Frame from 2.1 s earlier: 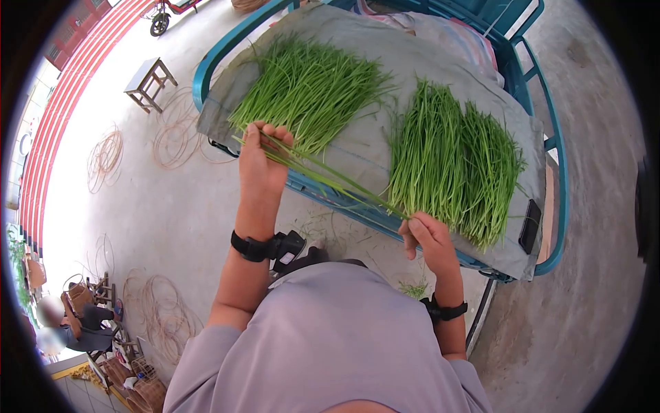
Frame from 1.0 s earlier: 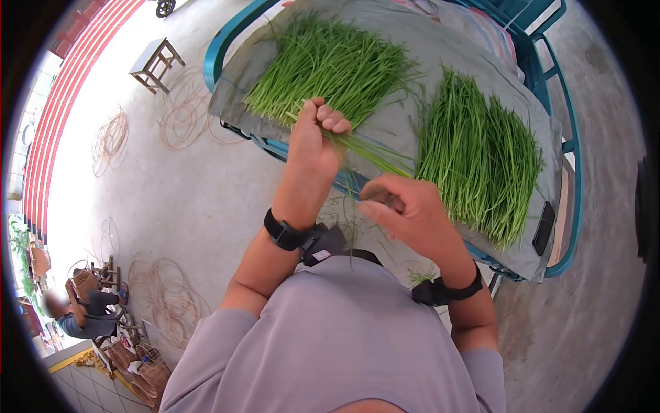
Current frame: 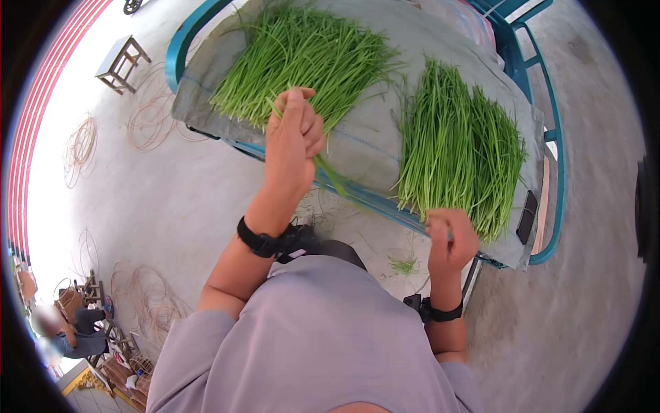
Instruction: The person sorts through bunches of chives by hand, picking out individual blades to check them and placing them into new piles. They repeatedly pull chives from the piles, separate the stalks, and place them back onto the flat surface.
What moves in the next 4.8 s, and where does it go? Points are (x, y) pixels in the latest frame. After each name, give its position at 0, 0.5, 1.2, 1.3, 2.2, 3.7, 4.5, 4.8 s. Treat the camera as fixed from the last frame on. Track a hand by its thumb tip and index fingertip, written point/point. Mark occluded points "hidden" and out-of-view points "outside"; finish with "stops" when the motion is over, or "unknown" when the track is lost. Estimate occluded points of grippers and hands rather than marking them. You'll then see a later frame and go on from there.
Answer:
small bunch of green chives: (318, 161) (340, 176) (407, 190) (390, 195) (275, 160) (402, 172) (366, 176) (348, 146)
left hand: (294, 92)/(312, 96) (369, 165)/(373, 165) (431, 187)/(433, 180) (411, 154)/(414, 161) (237, 105)/(254, 109) (416, 174)/(418, 167) (378, 109)/(392, 120) (324, 79)/(334, 81)
right hand: (432, 218)/(433, 213) (410, 191)/(406, 179) (420, 203)/(422, 180) (414, 206)/(412, 193) (477, 201)/(473, 199) (429, 180)/(431, 169) (406, 195)/(396, 195) (433, 215)/(418, 222)

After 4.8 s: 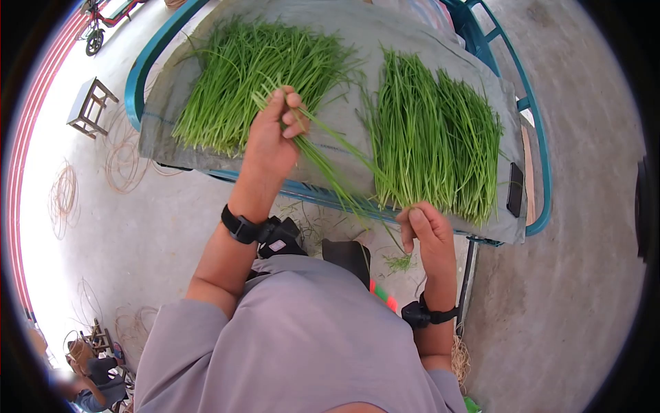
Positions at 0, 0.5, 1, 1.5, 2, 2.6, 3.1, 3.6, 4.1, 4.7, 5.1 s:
small bunch of green chives: (312, 155) (310, 159) (303, 165) (292, 177) (374, 190) (328, 172) (280, 148) (317, 192) (382, 211) (374, 188) (301, 160)
left hand: (277, 91)/(288, 91) (270, 90)/(280, 90) (269, 90)/(288, 92) (272, 102)/(297, 109) (396, 197)/(414, 176) (327, 118)/(346, 133) (219, 98)/(229, 97) (316, 123)/(326, 131) (399, 221)/(417, 200) (398, 189)/(409, 188) (266, 97)/(294, 105)
right hand: (414, 210)/(400, 219) (455, 225)/(439, 226) (465, 218)/(460, 217) (415, 173)/(408, 164) (413, 200)/(416, 192) (393, 208)/(391, 204) (443, 224)/(432, 229) (409, 203)/(414, 203) (423, 222)/(428, 221) (391, 203)/(407, 170) (408, 216)/(409, 211)

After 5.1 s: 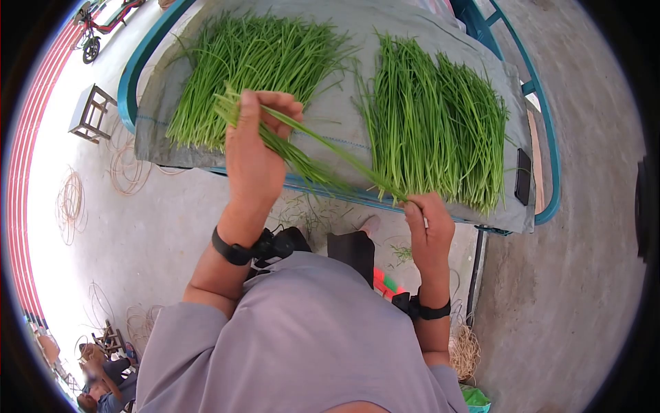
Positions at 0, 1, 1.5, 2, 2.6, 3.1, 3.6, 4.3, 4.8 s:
small bunch of green chives: (289, 153) (338, 172) (373, 204) (333, 187) (285, 154) (240, 144) (257, 186) (375, 220) (335, 215)
left hand: (247, 91)/(277, 97) (360, 175)/(365, 160) (388, 204)/(403, 193) (353, 143)/(365, 156) (234, 93)/(249, 89) (165, 104)/(178, 90) (241, 121)/(256, 114) (392, 228)/(411, 209) (360, 168)/(370, 172)
right hand: (407, 206)/(409, 201) (420, 203)/(422, 205) (412, 217)/(415, 206) (383, 201)/(385, 188) (445, 217)/(442, 218) (462, 220)/(457, 221) (398, 213)/(396, 204) (411, 236)/(416, 226) (373, 198)/(390, 157)

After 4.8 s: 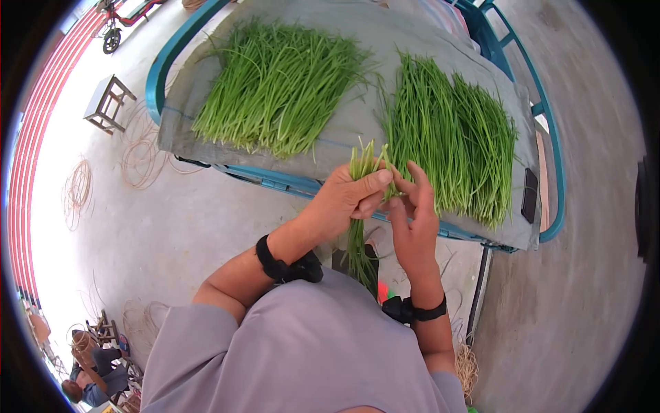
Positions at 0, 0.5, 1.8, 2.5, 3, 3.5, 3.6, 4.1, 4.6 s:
small bunch of green chives: (358, 217) (359, 203) (335, 176) (332, 175) (333, 169) (333, 173) (332, 175) (329, 176) (330, 168)
few loose chive stalks: hidden hidden (500, 166) (518, 135) (534, 138) (511, 157) (509, 159) hidden hidden
left hand: (386, 173)/(394, 178) (395, 179)/(402, 182) (358, 133)/(362, 143) (349, 131)/(356, 140) (349, 131)/(355, 140) (350, 133)/(355, 143) stops
right hand: (394, 203)/(411, 166) (398, 169)/(399, 153) (544, 204)/(539, 196) (567, 178)/(563, 171) (549, 186)/(548, 182) (507, 204)/(511, 199) (506, 205)/(511, 202) (460, 207)/(467, 197) (391, 206)/(378, 192)

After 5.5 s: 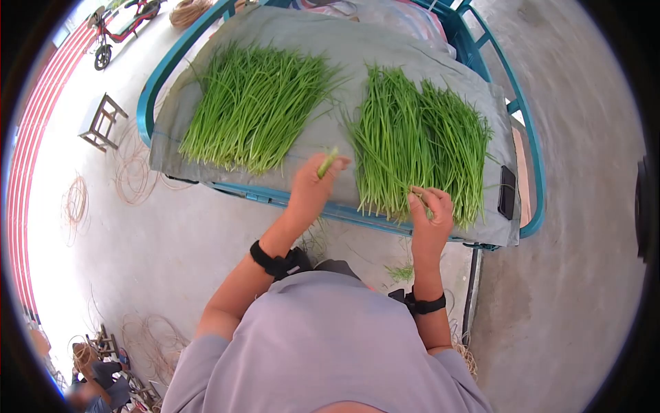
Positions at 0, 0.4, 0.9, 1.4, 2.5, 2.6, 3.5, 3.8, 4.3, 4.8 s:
small bunch of green chives: (321, 181) (395, 183) (394, 186) (393, 182) (367, 193) (361, 190) (264, 168) (232, 203) (288, 205) (312, 201)
left hand: (339, 164)/(345, 162) (406, 187)/(411, 177) (406, 189)/(409, 185) (407, 181)/(409, 180) (376, 134)/(388, 142) (365, 122)/(376, 132) (207, 124)/(214, 118) (197, 139)/(212, 135) (311, 189)/(320, 205) (338, 179)/(344, 190)
right hand: (412, 199)/(415, 190) (414, 180)/(411, 172) (422, 177)/(414, 170) (420, 177)/(416, 170) (397, 176)/(390, 151) (384, 177)/(373, 166) (406, 197)/(398, 210) (390, 213)/(390, 206) (371, 210)/(364, 197) (401, 189)/(401, 178)

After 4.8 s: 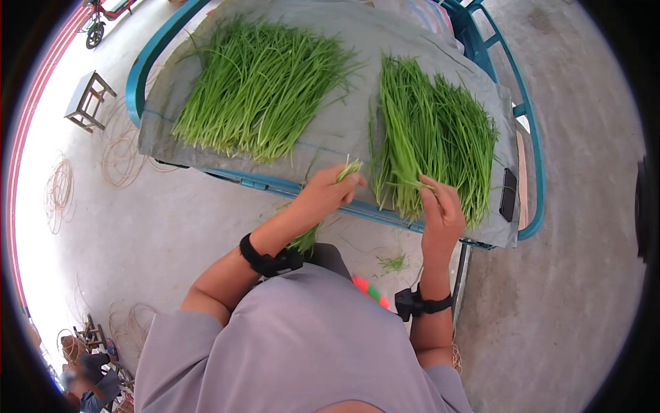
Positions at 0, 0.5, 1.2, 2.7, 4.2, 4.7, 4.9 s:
small bunch of green chives: (328, 196) (365, 166) (386, 153) (247, 140) (408, 166) (354, 113) (305, 45)
left hand: (360, 175)/(363, 186) (387, 174)/(387, 158) (403, 154)/(406, 149) (175, 95)/(176, 92) (355, 218)/(365, 186) (344, 148)/(349, 156) (309, 67)/(316, 77)
right hand: (427, 191)/(426, 179) (457, 172)/(453, 163) (419, 169)/(432, 138) (417, 203)/(415, 213) (446, 132)/(426, 136) (405, 115)/(367, 104) (397, 120)/(361, 108)

